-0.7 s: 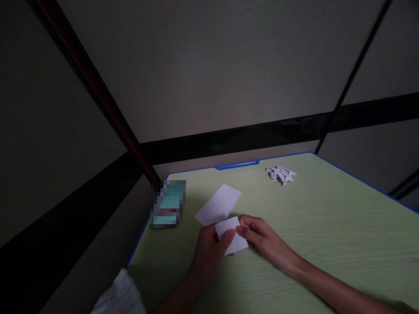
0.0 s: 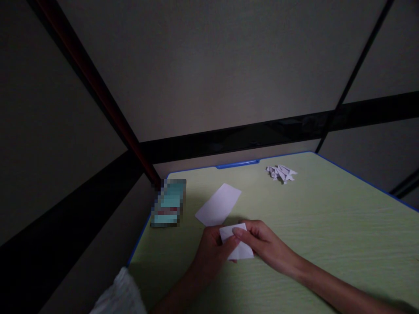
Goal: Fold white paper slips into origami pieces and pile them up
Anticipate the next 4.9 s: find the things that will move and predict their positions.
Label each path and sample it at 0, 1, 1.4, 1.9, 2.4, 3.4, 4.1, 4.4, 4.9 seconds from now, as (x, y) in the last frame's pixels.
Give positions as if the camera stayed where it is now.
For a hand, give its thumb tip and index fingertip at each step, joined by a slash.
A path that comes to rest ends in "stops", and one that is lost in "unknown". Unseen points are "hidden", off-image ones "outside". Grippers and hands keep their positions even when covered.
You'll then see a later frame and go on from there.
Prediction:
folded white paper square: (237, 242) (241, 239) (238, 230) (234, 232) (234, 231) stops
left hand: (244, 235)/(241, 245) (247, 242)/(243, 245) (236, 228)/(231, 232) (235, 226)/(232, 237) (239, 232)/(237, 238) (239, 232)/(236, 241) (239, 232)/(240, 235) (235, 229)/(236, 234) (236, 229)/(238, 230)
right hand: (235, 230)/(234, 250) (234, 231)/(240, 236) (236, 224)/(248, 242) (236, 229)/(240, 219) (239, 224)/(243, 220) (239, 222)/(245, 231) (240, 228)/(238, 226) (240, 232)/(235, 235) (242, 237)/(237, 245)

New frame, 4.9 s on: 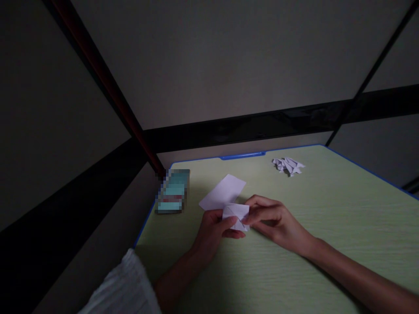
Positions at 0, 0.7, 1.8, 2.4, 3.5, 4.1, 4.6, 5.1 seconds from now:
folded white paper square: (236, 217) (229, 214) (229, 215) (230, 218) (238, 225) (241, 233) (238, 220) (239, 223)
left hand: (241, 217)/(243, 218) (238, 211)/(237, 217) (239, 212)/(239, 220) (241, 217)/(239, 227) (246, 222)/(243, 234) (248, 231)/(246, 240) (238, 212)/(241, 225) (245, 217)/(243, 228)
right hand: (247, 224)/(242, 232) (242, 217)/(245, 227) (242, 219)/(246, 224) (238, 222)/(246, 227) (242, 222)/(240, 237) (243, 230)/(246, 245) (243, 214)/(248, 230) (238, 219)/(241, 235)

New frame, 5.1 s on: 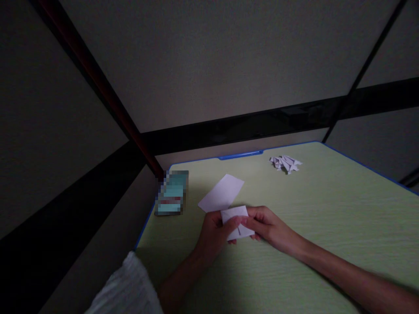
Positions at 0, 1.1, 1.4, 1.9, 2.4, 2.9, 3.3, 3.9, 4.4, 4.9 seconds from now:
folded white paper square: (238, 222) (231, 219) (230, 220) (231, 218) (231, 217) (230, 215) stops
left hand: (243, 216)/(242, 227) (236, 215)/(239, 213) (235, 216)/(236, 214) (243, 218)/(240, 221) (242, 216)/(239, 220) (239, 212)/(238, 222) (238, 210)/(237, 224) (237, 212)/(238, 219) (237, 213)/(238, 222) (235, 209)/(236, 214)
right hand: (237, 218)/(240, 234) (242, 215)/(237, 211) (240, 220)/(238, 216) (239, 215)/(242, 215) (239, 211)/(242, 213) (240, 206)/(245, 214) (240, 205)/(248, 214) (241, 207)/(248, 214) (240, 206)/(246, 213) (239, 207)/(244, 217)

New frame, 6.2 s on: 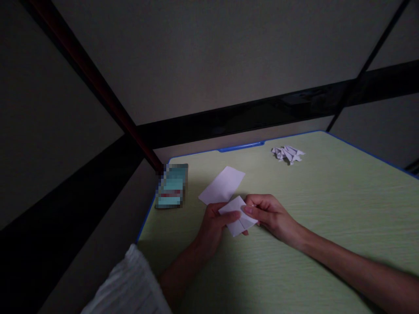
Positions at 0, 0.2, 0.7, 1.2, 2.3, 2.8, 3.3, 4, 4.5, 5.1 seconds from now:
folded white paper square: (238, 215) (238, 220) (238, 220) (232, 200) (230, 204) stops
left hand: (241, 212)/(243, 215) (246, 213)/(247, 221) (248, 214)/(245, 223) (235, 200)/(238, 208) (234, 204)/(238, 212) (234, 202)/(237, 209) (237, 203)/(239, 207) (237, 202)/(239, 207) (237, 201)/(239, 210) (239, 202)/(241, 203)
right hand: (244, 207)/(254, 220) (243, 211)/(253, 224) (244, 211)/(255, 222) (245, 203)/(251, 196) (241, 209)/(238, 211) (247, 208)/(240, 210) (250, 213)/(239, 215) (244, 203)/(247, 211) stops

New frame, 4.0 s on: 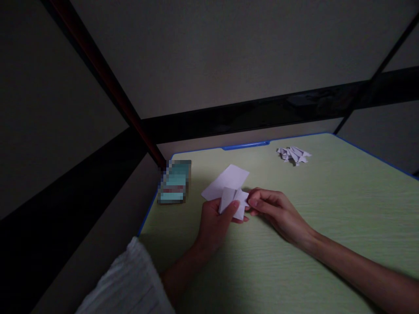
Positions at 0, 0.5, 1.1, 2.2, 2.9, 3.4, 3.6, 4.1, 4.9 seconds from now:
folded white paper square: (234, 202) (235, 203) (236, 204) (240, 209) (246, 205) (242, 213) (239, 209) (245, 203) (244, 206)
left hand: (241, 200)/(243, 205) (242, 199)/(243, 209) (244, 200)/(245, 201) (246, 206)/(251, 211) (246, 205)/(247, 218) (248, 205)/(245, 213) (245, 202)/(243, 210) (245, 203)/(246, 203) (246, 204)/(242, 215)
right hand: (249, 201)/(251, 210) (246, 208)/(250, 211) (249, 206)/(252, 212) (248, 211)/(256, 226) (250, 207)/(248, 223) (245, 210)/(250, 226) (244, 220)/(250, 224) (251, 196)/(249, 200) (246, 208)/(253, 195)

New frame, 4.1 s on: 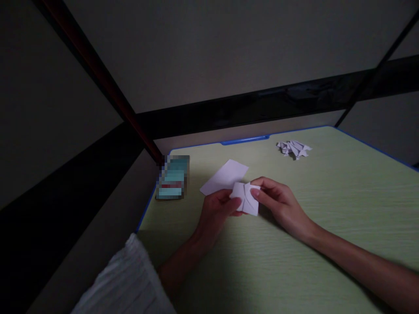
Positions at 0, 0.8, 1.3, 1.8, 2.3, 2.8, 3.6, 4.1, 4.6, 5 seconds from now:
folded white paper square: (245, 198) (243, 201) (238, 199) (237, 198) (237, 201) (237, 202) (237, 205) stops
left hand: (244, 198)/(246, 197) (245, 199)/(241, 210) (239, 195)/(241, 198) (238, 196)/(240, 200) (240, 200)/(240, 206) (239, 200)/(240, 202) (239, 204)/(241, 209) (247, 207)/(242, 213) (244, 202)/(240, 214) (243, 201)/(241, 212)
right hand: (250, 191)/(248, 195) (246, 203)/(252, 190) (251, 199)/(257, 190) (250, 196)/(251, 194) (248, 203)/(247, 201) (250, 201)/(247, 194) (243, 202)/(245, 203) (244, 198)/(244, 200) (246, 195)/(248, 199) (244, 194)/(246, 199)

